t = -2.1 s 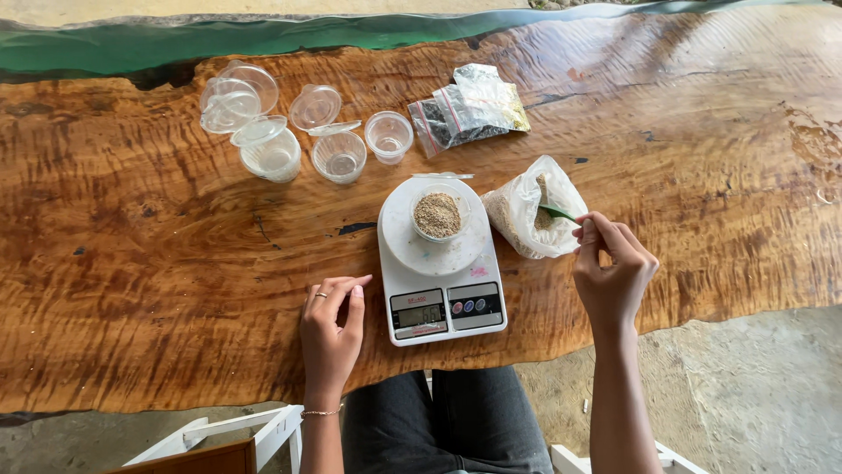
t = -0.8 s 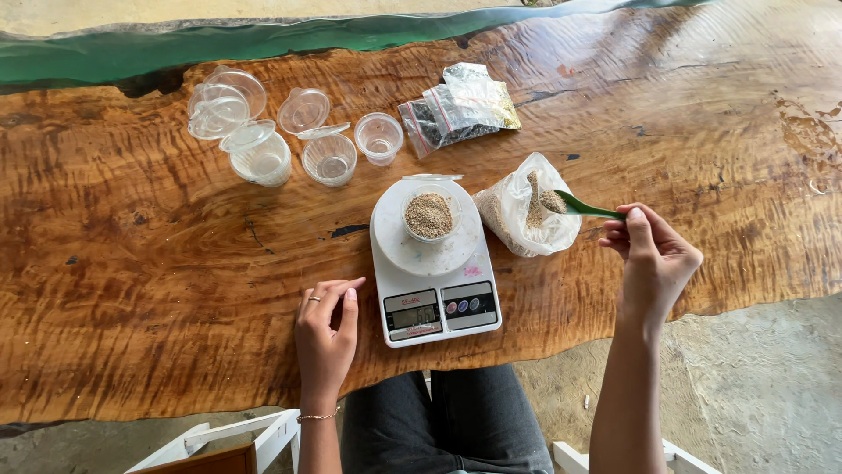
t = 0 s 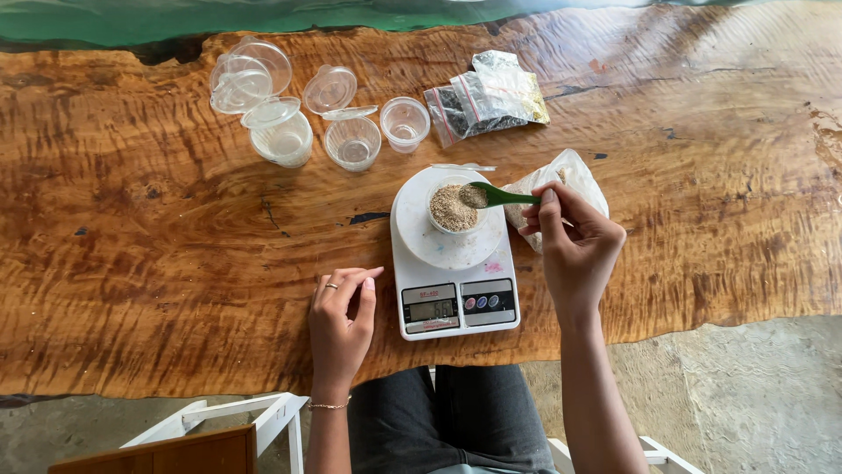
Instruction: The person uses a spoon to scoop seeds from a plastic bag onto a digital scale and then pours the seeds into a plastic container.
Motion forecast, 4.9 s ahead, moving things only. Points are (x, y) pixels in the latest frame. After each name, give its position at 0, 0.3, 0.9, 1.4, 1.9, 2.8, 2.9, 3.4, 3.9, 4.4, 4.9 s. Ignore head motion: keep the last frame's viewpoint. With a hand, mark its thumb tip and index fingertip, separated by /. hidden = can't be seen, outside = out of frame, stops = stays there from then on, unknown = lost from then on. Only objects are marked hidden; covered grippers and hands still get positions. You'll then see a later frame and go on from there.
right hand: (548, 192)/(530, 195) (548, 192)/(530, 195) (549, 193)/(534, 194) (550, 194)/(535, 194) (554, 193)/(537, 195) (554, 195)/(537, 195) (551, 196)/(535, 196) (567, 193)/(553, 189) (567, 193)/(553, 188) (561, 194)/(547, 191) (558, 194)/(542, 194)

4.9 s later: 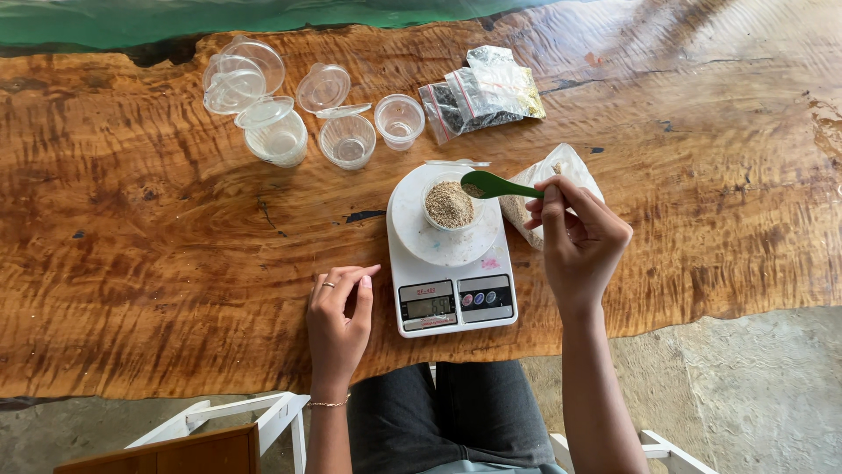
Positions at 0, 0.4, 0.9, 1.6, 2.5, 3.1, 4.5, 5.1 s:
green plastic spoon: (501, 187) (502, 190) (503, 189) (498, 186) (500, 186) (499, 187) (580, 213) (593, 200)
right hand: (552, 189)/(536, 189) (559, 187)/(543, 186) (559, 187)/(543, 186) (546, 191)/(533, 187) (557, 193)/(540, 186) (541, 204)/(531, 202) (619, 212)/(604, 210) (650, 203)/(638, 201)

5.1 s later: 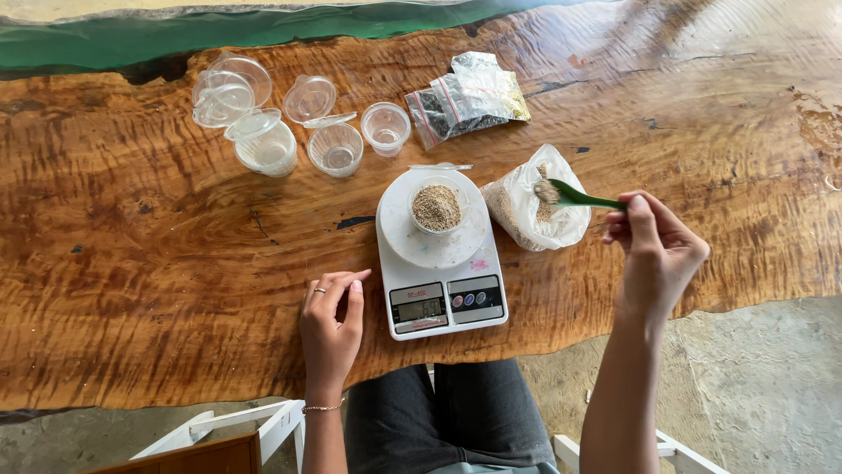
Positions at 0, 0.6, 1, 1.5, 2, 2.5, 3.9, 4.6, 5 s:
green plastic spoon: (578, 198) (481, 192) (486, 193) (487, 191) (482, 187) (486, 187) (594, 191) (469, 188) (461, 205)
right hand: (632, 199)/(621, 197) (528, 184)/(513, 187) (540, 185)/(525, 188) (540, 182)/(527, 186) (532, 184)/(518, 186) (537, 183)/(523, 187) (639, 213)/(628, 214) (511, 200)/(499, 200) (501, 215)/(491, 209)

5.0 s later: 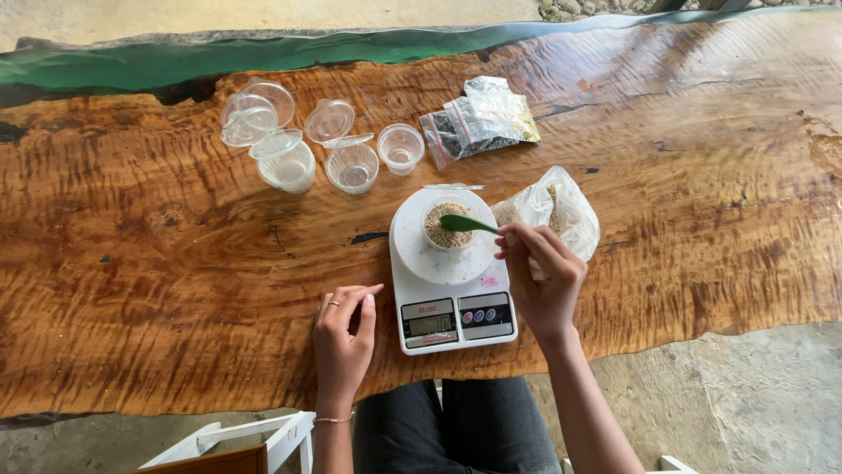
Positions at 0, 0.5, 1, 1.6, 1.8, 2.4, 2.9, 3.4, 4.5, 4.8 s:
green plastic spoon: (472, 225) (604, 207) (554, 237) stops
clear lidded plastic cup of seeds: (449, 228) (449, 228) (449, 228) (449, 223) (449, 224) (448, 221) (449, 222) (447, 222) (585, 124) (577, 148)
left hand: (366, 298)/(382, 290) (368, 299)/(382, 290) (375, 305)/(372, 284) (437, 250)/(429, 201) (434, 246)/(438, 230) (440, 251)/(444, 228) (438, 253)/(441, 222) (431, 228)/(420, 209) (571, 117)/(559, 109) (564, 147)/(555, 137)
right hand: (511, 236)/(502, 230) (653, 226)/(639, 218) (581, 251)/(583, 237) (453, 255)/(462, 205) (459, 248)/(454, 227) (460, 249)/(456, 225) (455, 255)/(455, 224) (461, 217)/(468, 210) (605, 125)/(608, 119) (593, 150)/(595, 147)

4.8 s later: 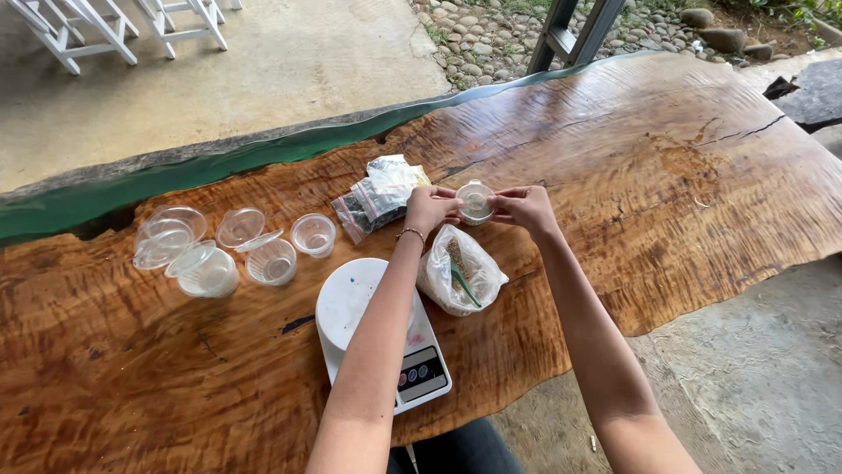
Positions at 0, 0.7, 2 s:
left hand: (463, 205)/(456, 196) (333, 202)/(350, 203) (286, 291)/(232, 272)
right hand: (489, 202)/(492, 198) (516, 188)/(519, 176) (279, 286)/(271, 278)

